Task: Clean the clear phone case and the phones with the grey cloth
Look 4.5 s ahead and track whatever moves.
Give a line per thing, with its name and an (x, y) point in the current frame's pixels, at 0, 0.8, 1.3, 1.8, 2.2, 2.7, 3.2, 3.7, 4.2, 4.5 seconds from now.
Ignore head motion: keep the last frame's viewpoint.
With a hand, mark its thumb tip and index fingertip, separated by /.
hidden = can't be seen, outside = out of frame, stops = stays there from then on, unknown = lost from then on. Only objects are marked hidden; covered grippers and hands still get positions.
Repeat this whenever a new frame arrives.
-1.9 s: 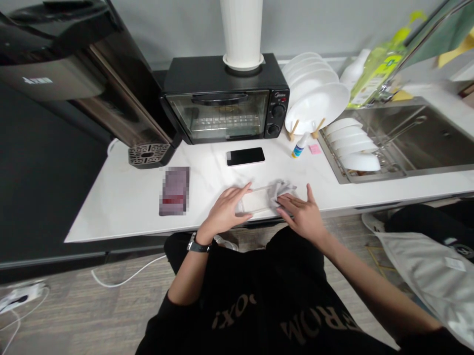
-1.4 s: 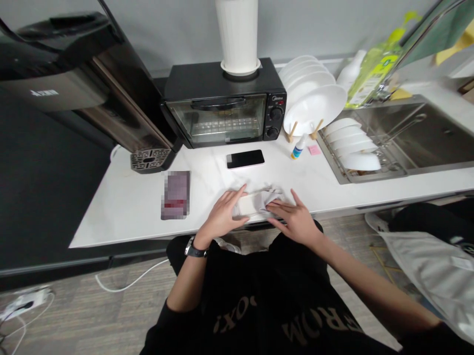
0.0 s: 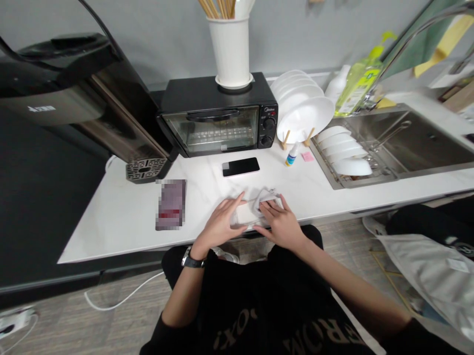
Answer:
grey cloth: (266, 200) (245, 208) (243, 207) (251, 207) (274, 199) (274, 203) (252, 211) (247, 207) (246, 207) (273, 199)
clear phone case: (251, 210) (262, 207) (261, 206) (260, 206) (255, 207) (254, 210) (259, 207) (262, 206) (262, 205) (256, 208)
right hand: (254, 227)/(256, 209) (237, 246)/(234, 225) (235, 240)/(236, 219) (243, 233)/(245, 213) (271, 215)/(268, 207) (270, 220)/(265, 215) (256, 231)/(251, 223) (243, 241)/(240, 224) (237, 241)/(235, 221) (272, 214)/(267, 206)

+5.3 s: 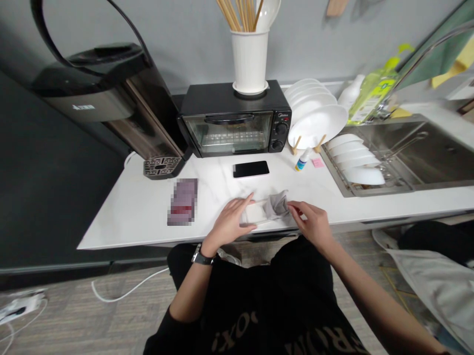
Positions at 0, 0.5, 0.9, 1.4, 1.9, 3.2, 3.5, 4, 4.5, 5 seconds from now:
grey cloth: (278, 204) (255, 211) (257, 207) (273, 203) (273, 202) (258, 209) (269, 209) (258, 213) (253, 212) (251, 212)
clear phone case: (261, 211) (272, 209) (271, 206) (261, 212) (260, 212) (270, 207) (260, 213) (269, 209) stops
right hand: (290, 210)/(283, 206) (254, 246)/(249, 225) (248, 236)/(253, 211) (269, 225)/(270, 207) (279, 218)/(274, 208) (252, 241)/(250, 215) (278, 228)/(270, 215) (263, 240)/(256, 221) (244, 243)/(242, 220) (247, 241)/(243, 220)

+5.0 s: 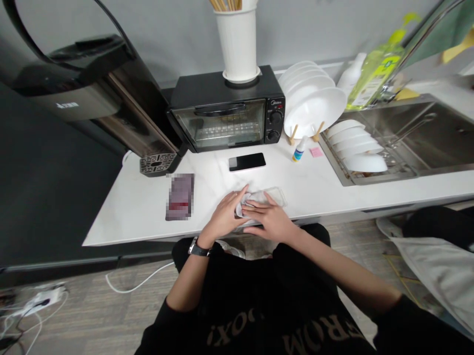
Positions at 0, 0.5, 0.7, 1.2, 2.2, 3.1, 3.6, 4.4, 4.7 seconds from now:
grey cloth: (247, 204) (272, 196) (246, 204) (270, 197) (247, 194) (247, 201) (250, 200) (259, 201) (250, 198)
clear phone case: (267, 199) (257, 203) (267, 199) (256, 201) (269, 196) stops
right hand: (244, 233)/(240, 213) (281, 229)/(268, 206) (252, 237)/(241, 209) (278, 222)/(269, 198) (233, 223)/(242, 213) (243, 219)/(242, 206) (256, 229)/(252, 215) (260, 222)/(261, 215) (248, 221)/(242, 208)

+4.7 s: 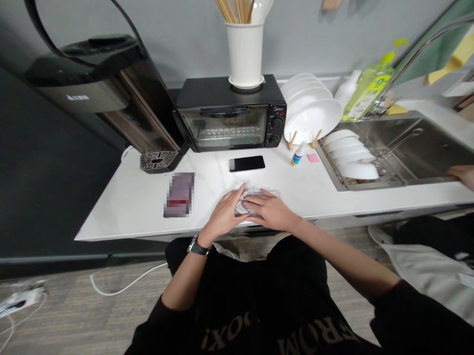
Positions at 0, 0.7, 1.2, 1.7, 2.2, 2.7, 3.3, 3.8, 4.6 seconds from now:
grey cloth: (248, 199) (268, 201) (246, 203) (265, 198) (270, 203) (250, 206) (242, 204) (267, 198) (249, 200)
clear phone case: (264, 198) (255, 204) (260, 201) (254, 203) (255, 204) (258, 203) (255, 202) (254, 202) (264, 197)
right hand: (246, 222)/(240, 209) (267, 224)/(264, 214) (244, 220)/(238, 209) (267, 211)/(263, 201) (280, 222)/(272, 215) (262, 230)/(253, 220) (244, 222)/(239, 204) (271, 214)/(269, 198) (243, 229)/(245, 204)

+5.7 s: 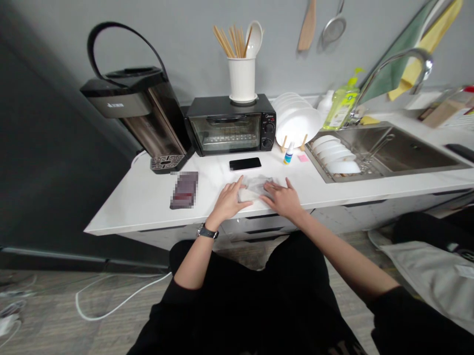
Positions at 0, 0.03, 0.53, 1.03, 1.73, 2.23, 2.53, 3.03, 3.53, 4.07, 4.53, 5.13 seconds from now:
grey cloth: (260, 186) (260, 188) (253, 191) (293, 175) (247, 189) (247, 190) (268, 180) (266, 176) (248, 192) stops
clear phone case: (252, 192) (252, 193) (254, 194) (265, 185) (262, 183) (261, 181) (257, 184) (256, 186) (262, 182) stops
left hand: (251, 202)/(244, 175) (251, 203)/(244, 175) (252, 203)/(248, 185) (252, 192)/(251, 183) (243, 196)/(248, 194) (241, 196)/(246, 199) (249, 191)/(255, 190) (247, 192)/(253, 191) (243, 196)/(247, 199) stops
right hand: (254, 202)/(257, 189) (255, 202)/(258, 189) (263, 202)/(258, 202) (309, 170)/(294, 175) (243, 203)/(240, 182) (237, 214)/(238, 186) (254, 189)/(263, 168) (255, 190)/(260, 170) (242, 210)/(241, 184) (241, 213)/(240, 184) (236, 210)/(243, 181) (235, 210)/(243, 181)

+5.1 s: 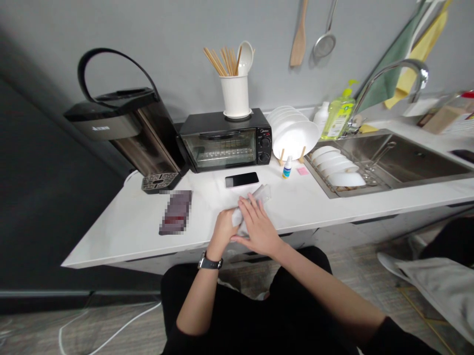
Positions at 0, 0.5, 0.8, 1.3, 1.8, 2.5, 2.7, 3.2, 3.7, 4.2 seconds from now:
grey cloth: (241, 214) (263, 193) (241, 215) (238, 216) (262, 199) (235, 215) (243, 208) (234, 216) (236, 211) (254, 198)
clear phone case: (258, 196) (252, 203) (258, 199) (257, 199) (248, 207) (255, 199) (256, 196) (255, 197) (255, 195) (249, 204)
right hand: (231, 236)/(238, 202) (241, 215)/(258, 187) (239, 236)/(234, 207) (229, 239)/(236, 203) (234, 225)/(249, 195) (225, 239)/(231, 205) (242, 224)/(240, 197) (231, 238)/(226, 210) (227, 234)/(234, 201) (241, 214)/(252, 188)

